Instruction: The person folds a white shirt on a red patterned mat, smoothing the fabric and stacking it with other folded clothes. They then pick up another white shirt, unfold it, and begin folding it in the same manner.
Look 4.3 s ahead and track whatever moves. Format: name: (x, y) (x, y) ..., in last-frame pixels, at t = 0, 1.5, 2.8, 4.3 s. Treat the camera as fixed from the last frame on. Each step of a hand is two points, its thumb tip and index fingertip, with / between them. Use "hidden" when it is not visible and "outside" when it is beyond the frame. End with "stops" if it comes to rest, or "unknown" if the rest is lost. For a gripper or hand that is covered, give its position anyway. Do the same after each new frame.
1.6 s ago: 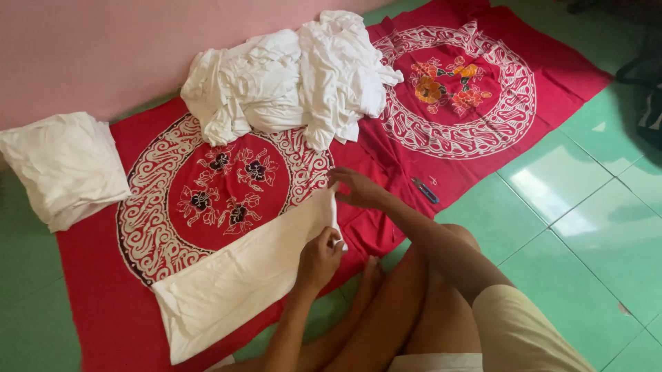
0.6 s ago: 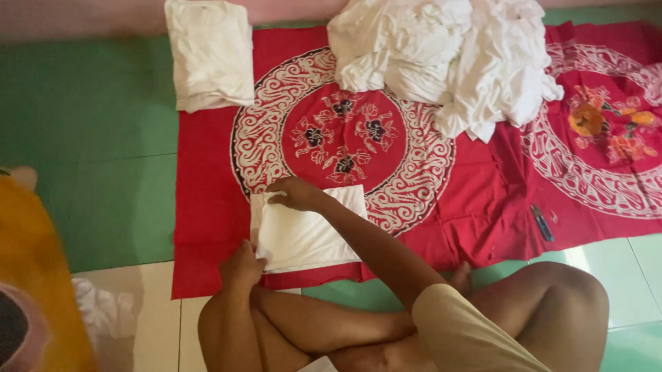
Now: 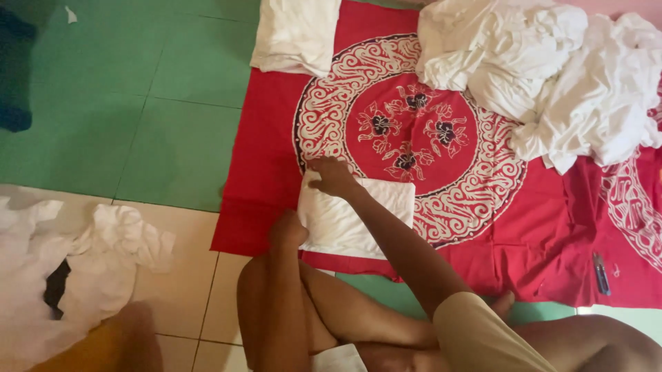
white T-shirt: (354, 219) (420, 193) (411, 198) (411, 169)
left hand: (304, 235)/(296, 224) (381, 231)/(383, 232) (404, 249)/(421, 228) (381, 141)/(357, 131)
right hand: (309, 185)/(308, 169) (457, 236)/(461, 230) (440, 266)/(443, 241) (510, 213)/(512, 209)

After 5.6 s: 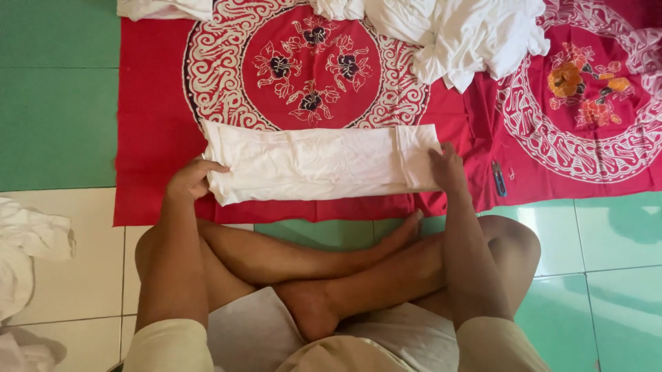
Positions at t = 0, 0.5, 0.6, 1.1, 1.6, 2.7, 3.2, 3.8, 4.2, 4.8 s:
white T-shirt: (323, 162) (317, 164) (316, 164) (308, 165) (306, 169) (356, 162) (358, 165) (364, 163) stops
left hand: (233, 169)/(231, 154) (222, 171)/(227, 148) (223, 169)/(228, 146) (220, 171)/(226, 146) (200, 125)/(241, 141) (219, 121)/(237, 132) (321, 190)/(322, 158) (349, 182)/(333, 135) stops
right hand: (432, 161)/(432, 153) (395, 157)/(407, 145) (403, 157)/(409, 144) (352, 153)/(364, 133) (273, 168)/(276, 150) (380, 160)/(394, 133) (390, 159)/(404, 125) (397, 150)/(402, 150) (407, 129)/(413, 131) (406, 136)/(417, 138)

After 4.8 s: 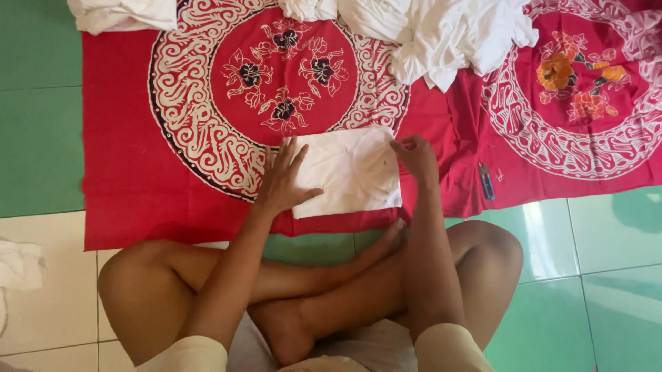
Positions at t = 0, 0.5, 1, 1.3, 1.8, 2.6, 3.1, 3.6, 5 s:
left hand: (326, 194)/(308, 145) (324, 209)/(306, 152) (320, 199)/(305, 155) (321, 203)/(304, 155) (322, 207)/(303, 153) (299, 145)/(302, 135) (300, 143)/(300, 139) (300, 164)/(299, 143) (309, 181)/(300, 178)
right hand: (389, 142)/(402, 143) (398, 198)/(404, 188) (387, 164)/(398, 158) (387, 165)/(400, 158) (342, 162)/(354, 130) (333, 160)/(351, 129) (331, 160)/(347, 131) (332, 161)/(348, 133) (379, 170)/(396, 162)

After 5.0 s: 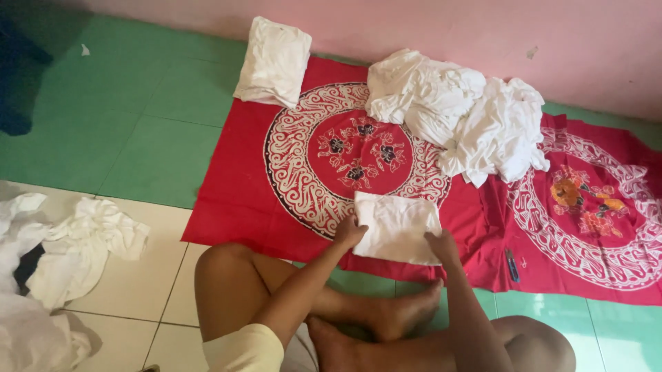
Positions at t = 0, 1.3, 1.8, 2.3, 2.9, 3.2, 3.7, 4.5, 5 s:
white T-shirt: (397, 227) hidden hidden (408, 210) (292, 78) (269, 28) (262, 32) (265, 53) (266, 60)
left hand: (369, 227)/(359, 224) (256, 80)/(258, 100) (275, 81)/(252, 68) (303, 165)/(286, 140) (302, 174)/(285, 150) stops

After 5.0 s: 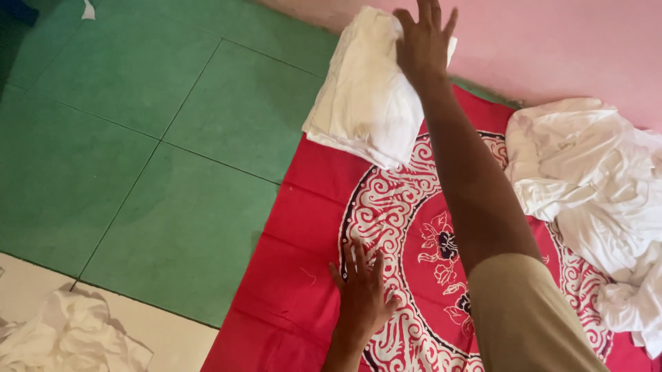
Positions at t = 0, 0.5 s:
right hand: (399, 40)/(392, 18) (332, 113)/(339, 113)

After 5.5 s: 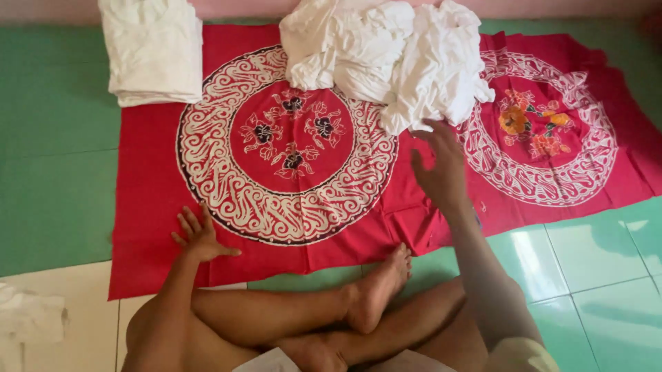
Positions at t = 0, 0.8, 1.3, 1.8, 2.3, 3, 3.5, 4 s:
crumpled white shirt: (437, 72) (441, 63) (443, 71) (440, 80) (437, 79) (417, 83) (403, 97) (404, 97)
right hand: (418, 148)/(418, 134) (405, 115)/(404, 117) (439, 121)/(436, 124) (436, 125)/(456, 123) (454, 108)/(461, 115) (357, 149)/(358, 149) (368, 160)/(371, 151) (389, 142)/(389, 142)

